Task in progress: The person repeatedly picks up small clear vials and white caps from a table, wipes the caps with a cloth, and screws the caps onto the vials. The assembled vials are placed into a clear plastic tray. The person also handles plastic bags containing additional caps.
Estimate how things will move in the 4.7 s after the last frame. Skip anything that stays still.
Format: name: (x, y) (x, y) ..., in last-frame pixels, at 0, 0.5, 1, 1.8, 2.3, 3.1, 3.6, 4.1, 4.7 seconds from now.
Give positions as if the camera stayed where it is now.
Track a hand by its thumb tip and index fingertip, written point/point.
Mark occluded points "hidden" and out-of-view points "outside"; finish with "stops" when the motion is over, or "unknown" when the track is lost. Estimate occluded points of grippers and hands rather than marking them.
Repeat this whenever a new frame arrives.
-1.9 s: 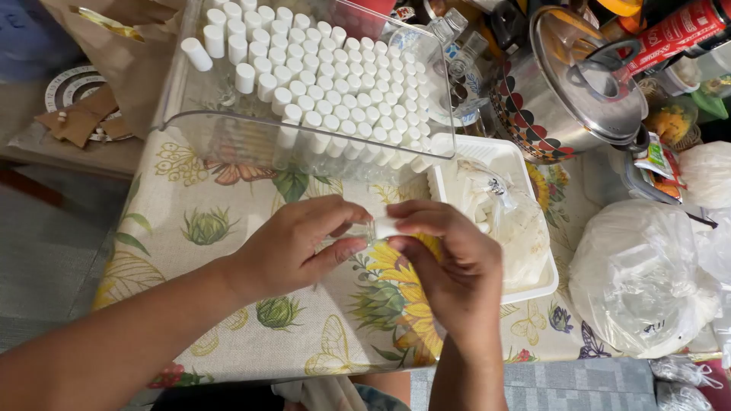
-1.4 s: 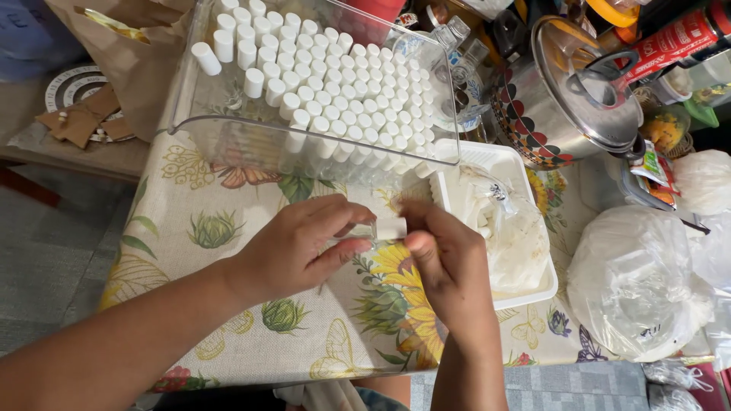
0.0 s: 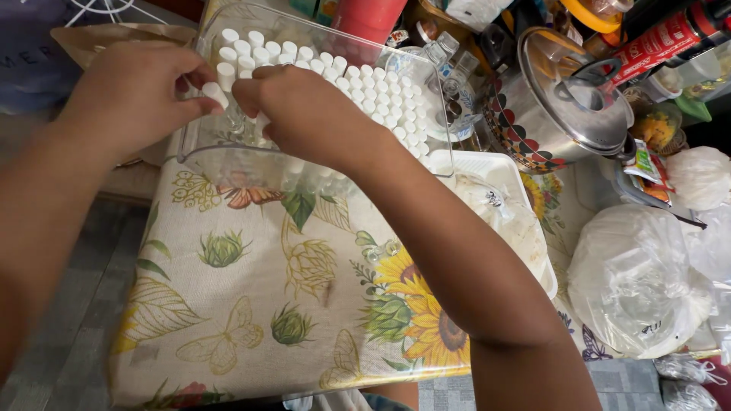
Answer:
clear vial with white cap: (262, 128) (283, 127) (301, 126) stops
clear vial with white cap: (219, 103) (249, 101) (278, 100) stops
tie-dye cloth: (331, 402) (331, 402) (331, 402) (331, 402) (331, 402) (384, 405) (414, 406) (337, 346) (334, 349)
white cap: hidden hidden hidden hidden hidden hidden hidden (441, 264) (470, 268)
left hand: (218, 115)/(207, 81) (241, 113)/(225, 72) (237, 109)/(226, 77) (493, 250)/(496, 250) (476, 233)/(478, 233) outside/(396, 402) outside (388, 308)/(426, 265) (373, 324)/(375, 286)
right hand: (267, 133)/(255, 110) (264, 136)/(232, 92) (376, 123)/(385, 96) (482, 233)/(483, 211) (481, 232)/(474, 213) (558, 237)/(558, 218) (424, 265)/(426, 237) (424, 270)/(426, 245) (442, 272)/(457, 249)

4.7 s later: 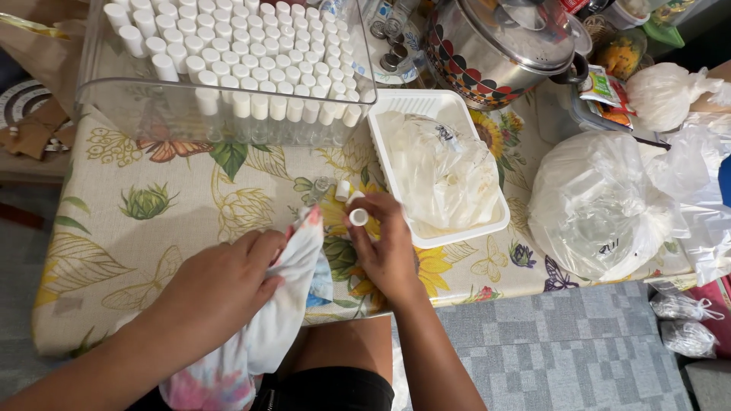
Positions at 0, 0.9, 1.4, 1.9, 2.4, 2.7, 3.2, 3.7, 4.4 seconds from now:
tie-dye cloth: (260, 320) (258, 335) (260, 324) (260, 324) (260, 324) (275, 336) (258, 331) (315, 293) (279, 372)
white cap: (359, 217) (352, 255) (347, 262) (266, 202) (249, 201) stops
white cap: hidden hidden hidden hidden (366, 248) (348, 284) (389, 275) (364, 282) (291, 244)
left hand: (275, 287)/(277, 248) (297, 265)/(299, 233) (338, 274)/(339, 247) (269, 213)/(277, 195) (274, 231)/(266, 188) (309, 300)/(295, 272) (283, 288)/(290, 275) (336, 310)/(338, 288) (265, 382)/(272, 389)
right hand: (350, 228)/(358, 201) (378, 246)/(358, 242) (376, 245)/(357, 257) (367, 253)/(371, 224) (368, 265)/(377, 237) (353, 285)/(358, 274) (408, 289)/(402, 256) (358, 297)/(370, 275) (289, 252)/(301, 232)

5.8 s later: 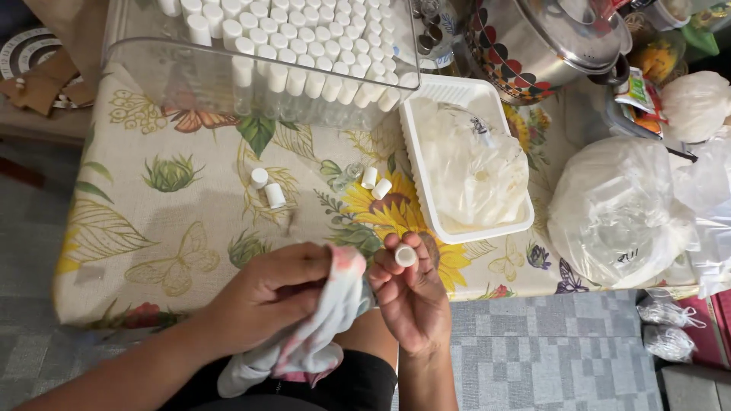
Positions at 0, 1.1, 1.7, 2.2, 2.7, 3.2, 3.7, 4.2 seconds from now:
tie-dye cloth: (314, 325) (309, 320) (304, 330) (305, 322) (303, 329) (343, 376) (309, 352) (309, 352)
white cap: (405, 256) (326, 225) stops
white cap: (382, 188) (395, 199) (335, 276) (370, 256) (344, 227) stops
white cap: (369, 177) (369, 177) (369, 177) (369, 177) (369, 177) (394, 207) (415, 233) (423, 225)
left hand: (320, 302)/(344, 268) (285, 311)/(309, 300) (317, 266)/(323, 273) (324, 294)/(336, 280) (311, 322)/(320, 315) (333, 387)/(360, 372) (341, 199)/(340, 152) (351, 201)/(349, 184)
right hand: (412, 269)/(406, 245) (391, 208)/(402, 193) (335, 287)/(347, 263) (383, 256)/(376, 235) (393, 190)/(395, 186) (386, 232)/(390, 220) (429, 239)/(417, 220) (420, 236)/(429, 215)

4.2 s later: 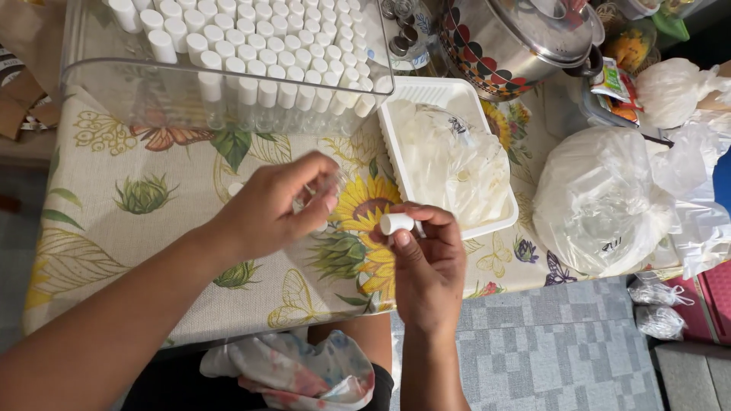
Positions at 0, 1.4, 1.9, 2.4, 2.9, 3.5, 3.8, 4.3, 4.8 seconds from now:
white cap: (396, 224) (382, 222) (354, 199) (125, 42) (155, 68) hidden hidden hidden hidden
small clear vial: (323, 188) (351, 223) (323, 197) (136, 63) (166, 90) hidden hidden hidden hidden
knotted plastic bag of vials: (601, 202) (601, 202) (601, 202) (601, 202) (601, 202) (629, 227) (663, 233) (667, 258) (716, 271)
left hand: (332, 204)/(329, 187) (357, 242)/(359, 213) (317, 220)/(327, 188) (137, 70)/(132, 26) (184, 73)/(176, 14) (541, 245)/(553, 231) (617, 229)/(629, 221) (603, 216)/(606, 215) (626, 241)/(628, 235)
right hand: (400, 234)/(409, 213) (402, 207)/(387, 209) (367, 232)/(388, 190) (384, 202)/(395, 187) (463, 247)/(469, 241) (575, 243)/(601, 235) (568, 251)/(582, 237) (610, 238)/(623, 232) (604, 241)/(618, 235)

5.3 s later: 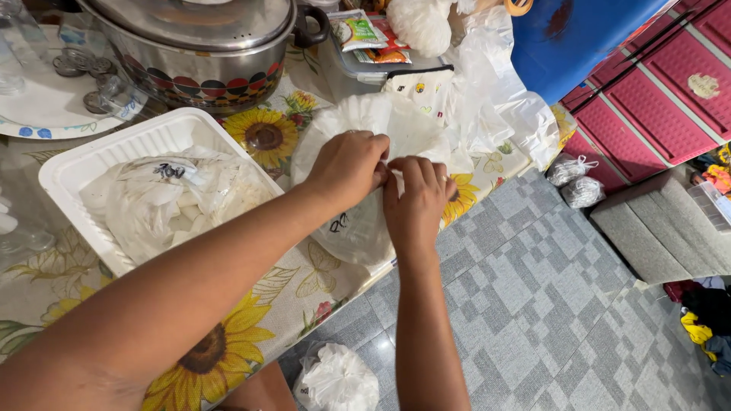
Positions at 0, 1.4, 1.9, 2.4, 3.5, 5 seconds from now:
left hand: (383, 171)/(377, 160) (371, 160)/(371, 149) (372, 165)/(383, 158) (358, 186)/(368, 173) (370, 173)/(379, 168) (378, 159)/(372, 153)

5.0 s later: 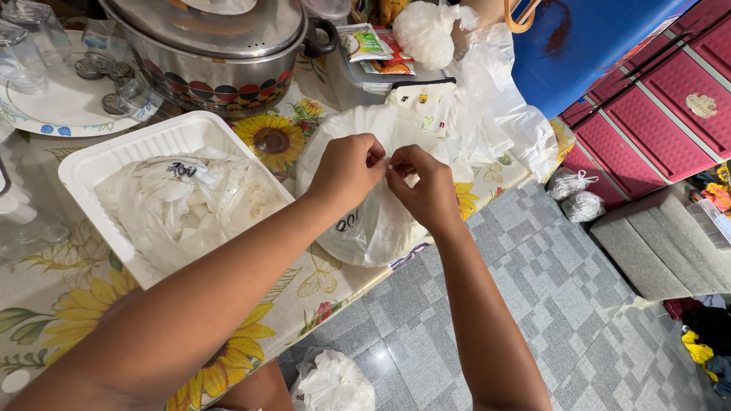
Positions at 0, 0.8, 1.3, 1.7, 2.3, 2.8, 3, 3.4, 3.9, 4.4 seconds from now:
left hand: (386, 162)/(380, 157) (386, 167)/(383, 158) (381, 187)/(372, 176) (385, 180)/(374, 171) (389, 179)/(385, 168) (394, 172)/(387, 162) stops
right hand: (390, 172)/(396, 160) (395, 173)/(397, 167) (386, 185)/(387, 172) (397, 179)/(396, 172) (401, 180)/(401, 168) (397, 183)/(402, 176) (405, 175)/(406, 166) (402, 169)/(399, 154) (408, 166)/(411, 164) (414, 173)/(415, 163)

